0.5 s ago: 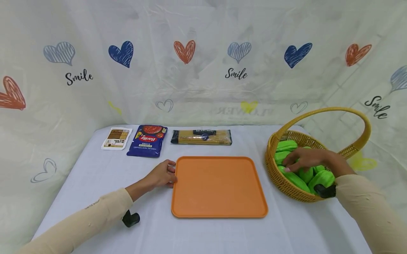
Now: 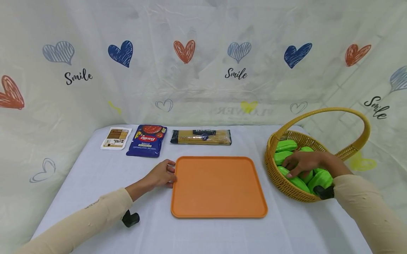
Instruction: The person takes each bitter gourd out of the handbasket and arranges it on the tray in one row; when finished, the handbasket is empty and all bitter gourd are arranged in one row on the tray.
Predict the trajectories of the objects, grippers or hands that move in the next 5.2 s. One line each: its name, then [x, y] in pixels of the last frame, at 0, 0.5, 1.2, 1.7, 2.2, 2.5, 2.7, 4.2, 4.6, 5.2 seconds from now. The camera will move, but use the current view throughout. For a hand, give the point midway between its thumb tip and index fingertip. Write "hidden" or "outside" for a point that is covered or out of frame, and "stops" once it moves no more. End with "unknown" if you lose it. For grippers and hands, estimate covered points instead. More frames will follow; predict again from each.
green bitter gourd: [294, 180] [295, 180] [295, 179] [297, 177] [299, 172] [302, 170] [304, 172] [260, 179] [246, 180] [224, 177]
right hand: [291, 172] [290, 173] [290, 174] [293, 168] [299, 159] [303, 157] [306, 156] [264, 166] [249, 167] [227, 165]

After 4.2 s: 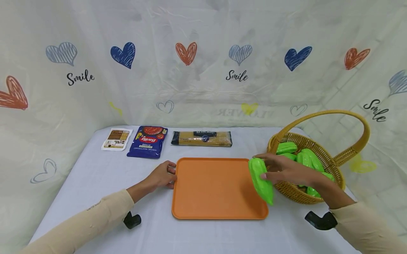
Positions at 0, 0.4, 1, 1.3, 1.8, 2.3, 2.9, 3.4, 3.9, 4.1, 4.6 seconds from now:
green bitter gourd: [261, 181] [248, 181] [226, 179] [218, 178] [206, 175] [197, 173] [189, 172] stops
right hand: [264, 168] [250, 169] [228, 167] [221, 166] [209, 162] [201, 160] [193, 161] [192, 159] [192, 159] [193, 159] [196, 158]

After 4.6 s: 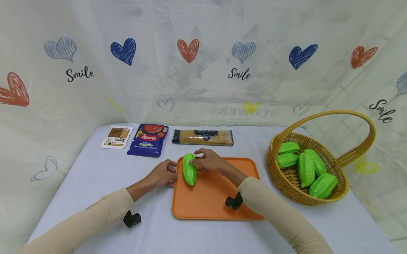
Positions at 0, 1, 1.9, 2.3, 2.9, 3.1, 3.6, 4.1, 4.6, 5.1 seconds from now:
right hand: [197, 157] [222, 159] [266, 171] [291, 168] [304, 153] [306, 151] [310, 150] [311, 155] [310, 158] [309, 159]

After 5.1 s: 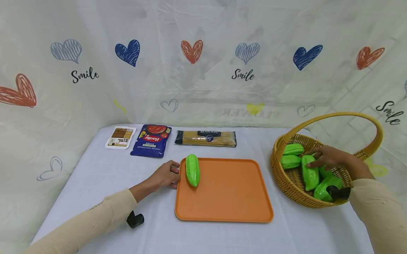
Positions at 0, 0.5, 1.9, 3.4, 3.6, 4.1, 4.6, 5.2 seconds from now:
green bitter gourd: [310, 173] [310, 172] [304, 163] [281, 177] [277, 177] [267, 179] [255, 180] [242, 179]
right hand: [314, 161] [312, 159] [310, 147] [282, 161] [278, 162] [268, 163] [256, 163] [242, 163]

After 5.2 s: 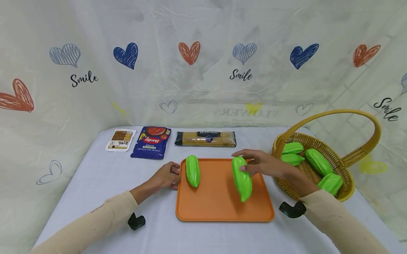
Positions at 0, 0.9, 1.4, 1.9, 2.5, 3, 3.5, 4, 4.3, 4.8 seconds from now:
green bitter gourd: [242, 179] [228, 176] [221, 176] [215, 175] [210, 174] [207, 172] stops
right hand: [242, 163] [230, 162] [224, 163] [218, 163] [213, 162] stops

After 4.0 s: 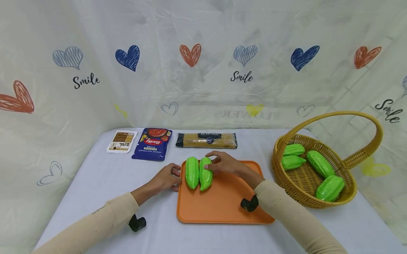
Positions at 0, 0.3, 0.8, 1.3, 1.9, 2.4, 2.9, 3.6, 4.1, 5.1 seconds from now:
right hand: [210, 162] [211, 161] [213, 161] [219, 160] [235, 163] [250, 166] [267, 168] [298, 165] [300, 155] [293, 152]

